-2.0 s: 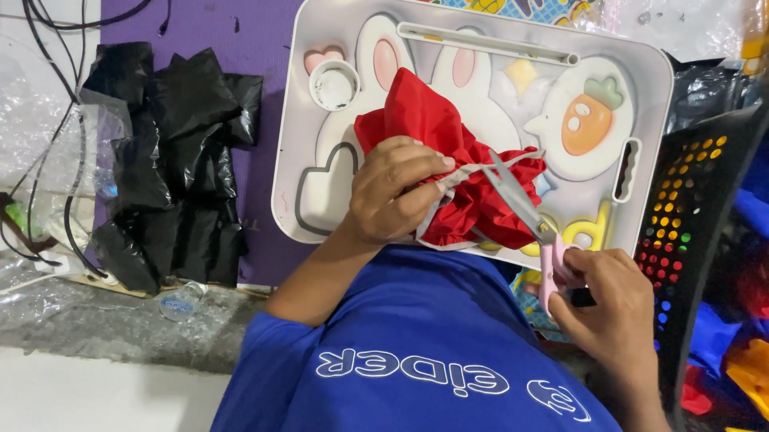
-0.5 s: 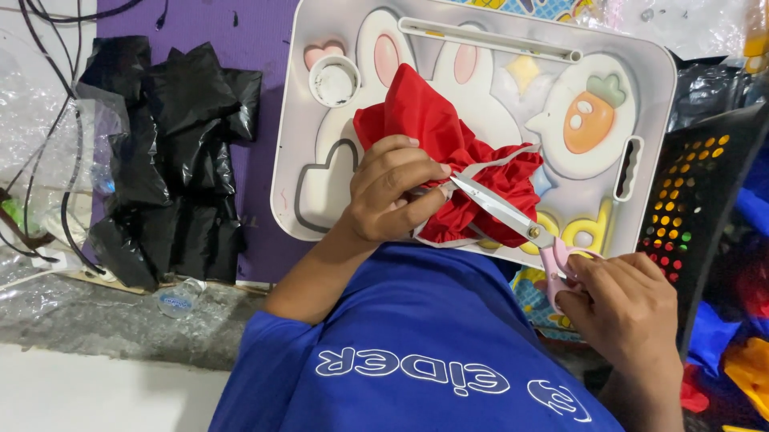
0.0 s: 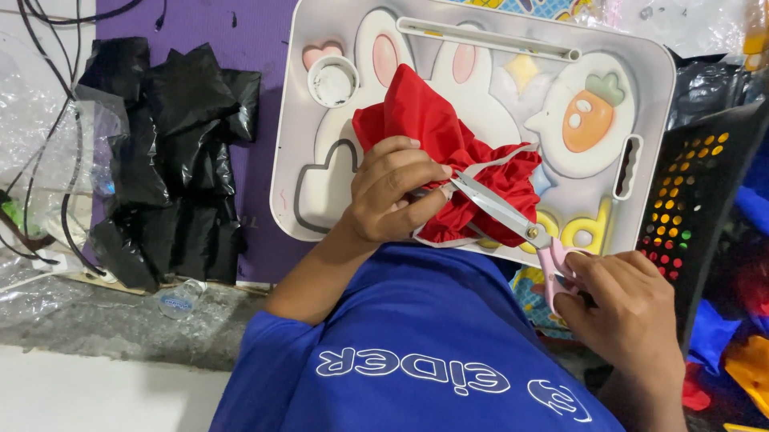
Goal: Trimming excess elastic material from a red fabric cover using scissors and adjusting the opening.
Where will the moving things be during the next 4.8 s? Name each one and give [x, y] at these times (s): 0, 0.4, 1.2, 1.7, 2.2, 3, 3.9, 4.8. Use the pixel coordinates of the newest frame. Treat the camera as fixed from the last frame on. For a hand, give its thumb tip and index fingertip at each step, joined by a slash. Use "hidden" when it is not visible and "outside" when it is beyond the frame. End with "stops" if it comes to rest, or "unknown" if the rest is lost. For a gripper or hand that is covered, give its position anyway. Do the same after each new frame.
pink-handled scissors: [532, 233] [541, 229] [542, 186] [521, 208] [519, 208] [523, 205] [556, 205] [538, 216]
red fabric cover with grey elastic: [454, 163] [454, 163] [462, 169] [456, 167] [460, 169] [465, 171] [466, 171] [469, 180]
left hand: [451, 180]/[446, 194] [453, 179]/[444, 192] [458, 167]/[458, 143] [441, 139]/[451, 137] [453, 159]/[465, 148] [462, 145]/[475, 140] [460, 147]/[460, 132] [470, 166]/[473, 152]
right hand: [563, 290]/[567, 260] [572, 287]/[574, 259] [516, 247]/[539, 225] [525, 266]/[537, 243] [522, 262]/[539, 241] [531, 269]/[539, 240] [566, 269]/[576, 240] [557, 272]/[563, 242]

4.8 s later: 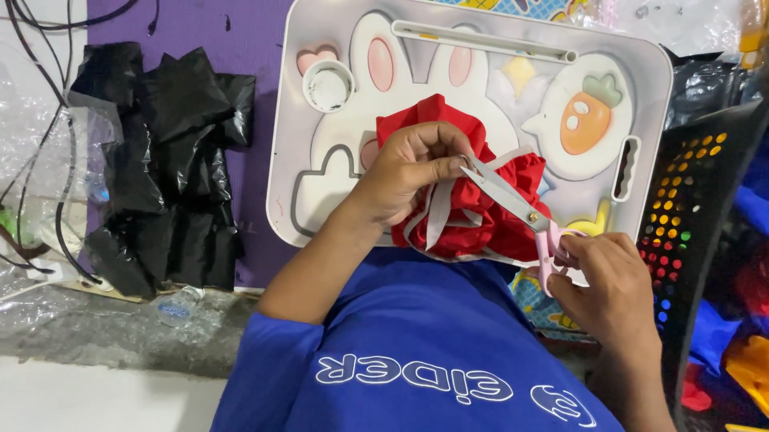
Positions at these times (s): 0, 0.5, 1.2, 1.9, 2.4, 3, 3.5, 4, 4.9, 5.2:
pink-handled scissors: [533, 217] [529, 216] [531, 214] [556, 203] [526, 206] [552, 209] [510, 202] [510, 204] stops
left hand: [463, 170]/[466, 156] [461, 170]/[465, 157] [463, 172]/[471, 154] [466, 164]/[468, 146] [475, 159]/[462, 130] [458, 135]/[435, 130] [467, 158]/[444, 149] [469, 164]/[446, 155] [473, 166]/[448, 152] [475, 168]/[447, 148]
right hand: [554, 273]/[559, 244] [555, 267]/[561, 242] [553, 263]/[557, 238] [548, 252]/[563, 234] [516, 260]/[534, 238] [521, 266]/[547, 243] [509, 263]/[526, 232] [508, 263]/[523, 235] [498, 268]/[520, 239] [507, 267]/[521, 239]

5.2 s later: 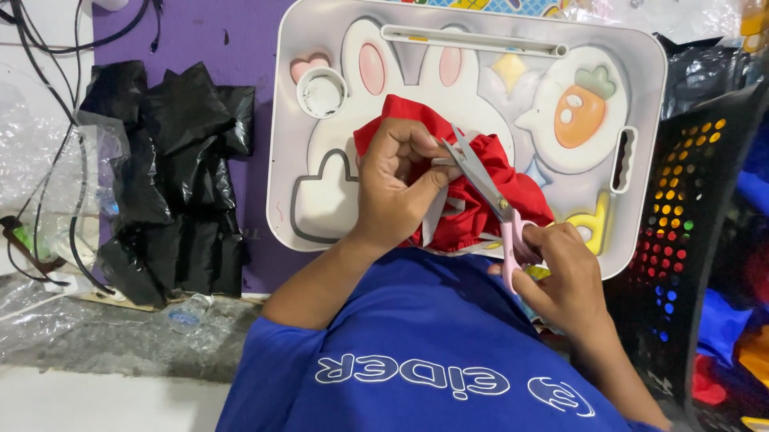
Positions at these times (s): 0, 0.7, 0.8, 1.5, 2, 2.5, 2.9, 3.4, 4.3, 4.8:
pink-handled scissors: [503, 205] [595, 173] [584, 175] [582, 172] [578, 168] [571, 158] [546, 129] [591, 126] [536, 95] [542, 86]
red fabric cover with grey elastic: [457, 180] [456, 172] [453, 170] [440, 168] [444, 171] [451, 179] [454, 183] [446, 187] [442, 204] [442, 204]
left hand: [462, 166]/[432, 148] [444, 140]/[447, 134] [438, 139]/[444, 127] [434, 142]/[439, 122] [446, 157]/[453, 132] [431, 174]/[447, 173] [453, 153]/[461, 151] [458, 159]/[461, 138] [473, 179]/[450, 169] [466, 164]/[457, 153]
right hand: [505, 263]/[517, 235] [593, 232]/[614, 220] [589, 224]/[606, 218] [586, 222]/[600, 210] [572, 225]/[592, 219] [567, 220]/[573, 203] [486, 208]/[508, 179] [488, 177]/[525, 160] [473, 181]/[498, 160] [478, 163]/[501, 146]

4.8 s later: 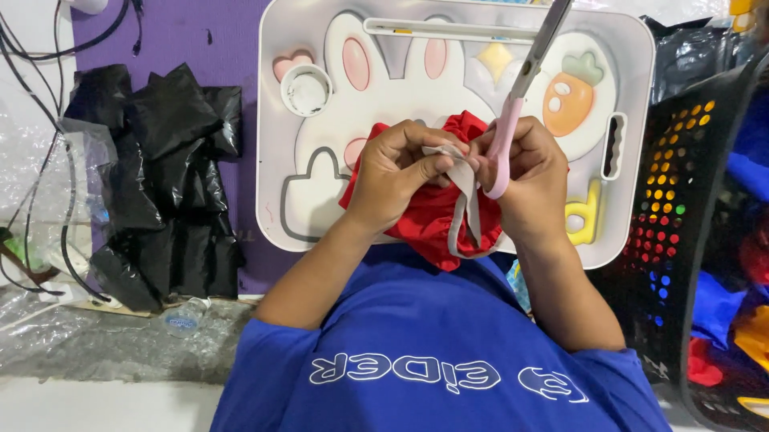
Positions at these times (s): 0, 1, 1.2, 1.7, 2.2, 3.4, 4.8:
pink-handled scissors: [524, 78] [502, 185] [501, 186] [498, 188] [495, 190] [499, 191] [501, 196]
red fabric cover with grey elastic: [430, 200] [447, 185] stops
left hand: [452, 160]/[442, 149] [449, 150]/[437, 141] [451, 153]/[439, 142] [452, 157]/[444, 143] [450, 159]/[442, 142] [453, 169]/[451, 147] [454, 176]/[456, 156]
right hand: [464, 158]/[487, 140] [497, 243]/[521, 212] [498, 243]/[523, 212] [501, 235]/[520, 217] [501, 234]/[515, 220] [507, 239]/[522, 221] [502, 248]/[522, 226]

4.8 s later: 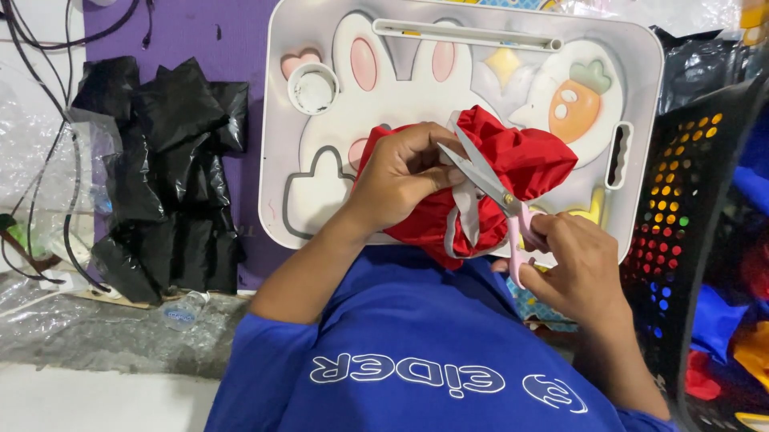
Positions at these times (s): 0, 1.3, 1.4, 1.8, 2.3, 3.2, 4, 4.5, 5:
pink-handled scissors: [508, 199] [504, 202] [504, 202] [524, 202] [502, 202] [512, 214] [528, 199] [496, 206] [524, 198]
left hand: [464, 177]/[467, 158] [458, 177]/[463, 159] [458, 176]/[461, 162] [460, 175]/[464, 160] [460, 180]/[465, 164] [439, 192]/[458, 179] [438, 185]/[448, 177] [448, 178]/[456, 167] [446, 180]/[454, 167]
right hand: [507, 251]/[528, 230] [503, 253]/[524, 233] [512, 248]/[525, 234] [503, 267]/[532, 234] [489, 269]/[522, 234] [510, 282]/[538, 238] [512, 269]/[537, 234] [482, 269]/[513, 235] [498, 267]/[522, 232]

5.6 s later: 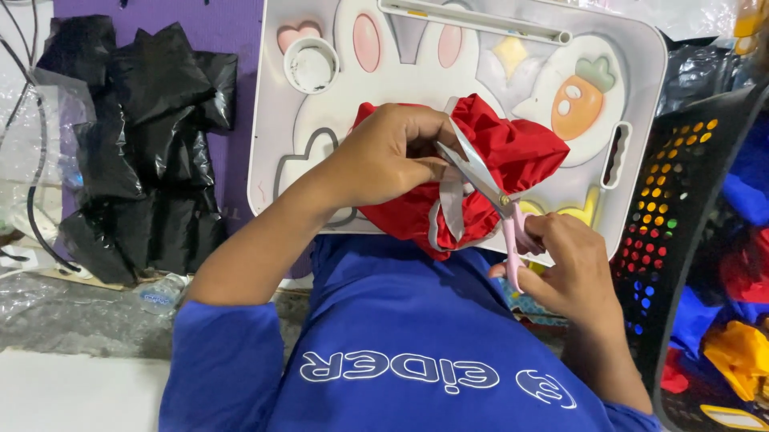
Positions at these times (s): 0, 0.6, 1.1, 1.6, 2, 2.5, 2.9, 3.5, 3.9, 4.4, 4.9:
pink-handled scissors: [505, 202] [514, 207] [514, 204] [516, 206] [519, 202] [541, 194] [527, 210] [527, 202] [523, 207] stops
left hand: [447, 171]/[463, 163] [449, 167]/[459, 159] [437, 181]/[458, 168] [441, 184]/[455, 167] [442, 178]/[452, 164] [452, 167]/[456, 148] [451, 161]/[457, 154] [450, 172]/[455, 168] [446, 173]/[455, 169] [443, 172]/[453, 167] [452, 170]/[455, 161]
right hand: [489, 261]/[521, 232] [515, 259]/[527, 233] [521, 262]/[544, 230] [527, 262]/[549, 235] [522, 255]/[550, 233] [515, 274]/[546, 227] [525, 270]/[554, 233] [537, 252]/[564, 229] [537, 257]/[562, 232] [528, 262]/[558, 236] [509, 280]/[544, 239]

